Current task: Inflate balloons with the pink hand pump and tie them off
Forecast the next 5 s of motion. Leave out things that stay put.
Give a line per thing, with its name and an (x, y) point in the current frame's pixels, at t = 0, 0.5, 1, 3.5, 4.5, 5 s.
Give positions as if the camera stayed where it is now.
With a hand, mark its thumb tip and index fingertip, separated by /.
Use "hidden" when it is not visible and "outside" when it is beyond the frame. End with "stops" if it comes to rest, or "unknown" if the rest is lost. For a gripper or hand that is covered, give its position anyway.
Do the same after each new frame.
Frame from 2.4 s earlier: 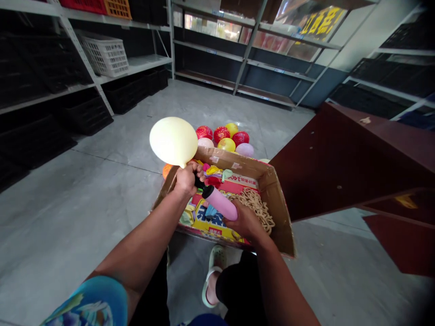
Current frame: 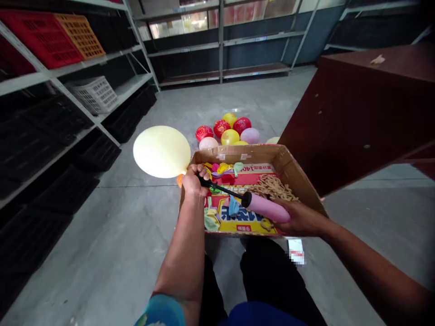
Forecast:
pale yellow balloon: (162, 151) (168, 150) (178, 151) (155, 153) (153, 155) (155, 151)
pink hand pump: (264, 207) (252, 202) (253, 202) (257, 204) (258, 205) (250, 203)
left hand: (200, 165)/(194, 173) (206, 167)/(199, 174) (214, 169)/(208, 173) (198, 167)/(193, 173) stops
right hand: (279, 224)/(271, 213) (269, 220)/(260, 210) (268, 219)/(259, 207) (269, 219)/(262, 209) (272, 219)/(265, 208) (265, 217)/(259, 208)

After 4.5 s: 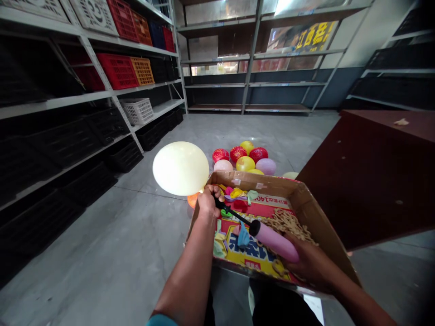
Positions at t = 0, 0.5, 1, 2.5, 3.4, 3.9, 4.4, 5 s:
pale yellow balloon: (181, 168) (184, 165) (186, 166) (270, 188) (287, 179) (251, 171) (278, 185) (266, 185)
pink hand pump: (273, 240) (264, 235) (261, 232) (257, 259) stops
short beige string: hidden hidden hidden hidden hidden (303, 238) (265, 217) hidden
right hand: (287, 260)/(279, 246) (279, 256)/(272, 243) (272, 252)/(269, 239) (241, 219)/(234, 212) (260, 213)/(251, 210) (304, 244)/(303, 245) (279, 225)/(270, 224) (263, 216)/(264, 216)

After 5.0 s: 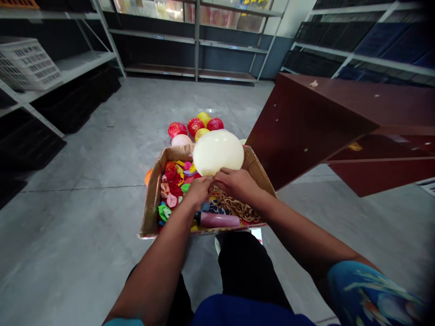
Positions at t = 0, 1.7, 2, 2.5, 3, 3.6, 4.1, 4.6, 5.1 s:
pale yellow balloon: (218, 153) (223, 148) (191, 162) (194, 154) (194, 151) (195, 151) (194, 150) (196, 145) (193, 148)
short beige string: hidden hidden (202, 183) (203, 175) stops
left hand: (214, 177)/(214, 184) (199, 175)/(201, 181) (195, 171)/(198, 179) (200, 175)/(202, 180) (202, 172)/(207, 180) (205, 171)/(210, 180) (202, 173)/(206, 181) stops
right hand: (217, 183)/(218, 183) (202, 181)/(206, 183) (202, 183)/(203, 185) (202, 175)/(206, 178) (207, 172)/(207, 176) stops

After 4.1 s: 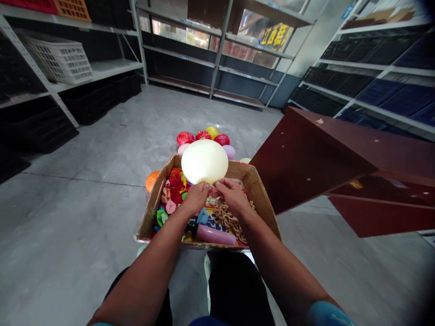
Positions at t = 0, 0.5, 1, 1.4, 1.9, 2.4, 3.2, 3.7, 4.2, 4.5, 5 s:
pale yellow balloon: (204, 161) (206, 157) (204, 159) (199, 158) (204, 160) (196, 167) (217, 142) (231, 143) hidden hidden hidden
plain red balloon: hidden hidden hidden hidden hidden hidden hidden (196, 189) (198, 182) (195, 175) (190, 189)
short beige string: (211, 187) (210, 188) (210, 188) (210, 190) (214, 190) (220, 189) (233, 165) hidden hidden hidden hidden
left hand: (208, 184)/(210, 192) (209, 185)/(212, 193) (211, 185)/(211, 193) (214, 183)/(211, 190) (217, 183)/(212, 192) (225, 194)/(219, 200) (204, 184)/(204, 180) (174, 169)/(173, 166) (185, 174)/(184, 173) (194, 175)/(199, 183) (192, 174)/(198, 175)
right hand: (216, 185)/(215, 186) (214, 186)/(215, 187) (213, 187)/(213, 188) (217, 186)/(216, 190) (217, 187)/(219, 186) (223, 183)/(226, 182) (239, 159)/(243, 158) (220, 173)/(220, 171) (202, 180)/(203, 181) (203, 174)/(207, 174) (205, 192)/(202, 177)

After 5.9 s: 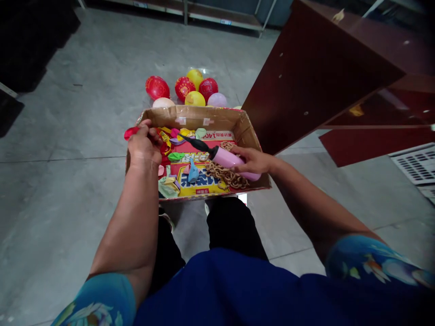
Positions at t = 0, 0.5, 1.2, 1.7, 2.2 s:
pink hand pump: (229, 160) (228, 168) (216, 166) (212, 165) (204, 163)
plain red balloon: (131, 133) (144, 120) (164, 120) (159, 128) (135, 129)
left hand: (148, 123)/(150, 121) (171, 129)/(172, 125) (178, 130)/(177, 130) (168, 122)/(181, 130) (151, 122)/(160, 136)
right hand: (231, 171)/(223, 156) (234, 181)/(224, 165) (221, 178)/(214, 163) (218, 178)/(211, 162) (212, 182)/(208, 158)

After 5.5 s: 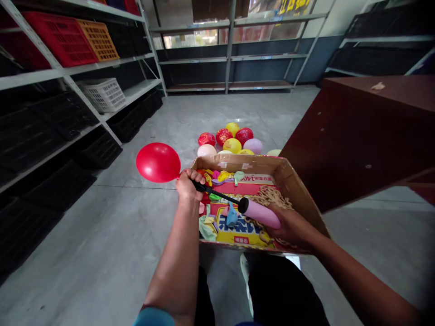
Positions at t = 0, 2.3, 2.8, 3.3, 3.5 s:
pink hand pump: (259, 213) (255, 214) (239, 206) (262, 214) (250, 211)
plain red balloon: (158, 162) (153, 162) (169, 159) (148, 164) (156, 160)
left hand: (193, 172)/(187, 178) (197, 173)/(191, 178) (207, 176)/(202, 181) (192, 173)/(186, 177) (198, 173)/(193, 179)
right hand: (268, 227)/(260, 212) (270, 232)/(261, 218) (250, 223)/(245, 210) (273, 229)/(261, 215) (260, 226)/(252, 216)

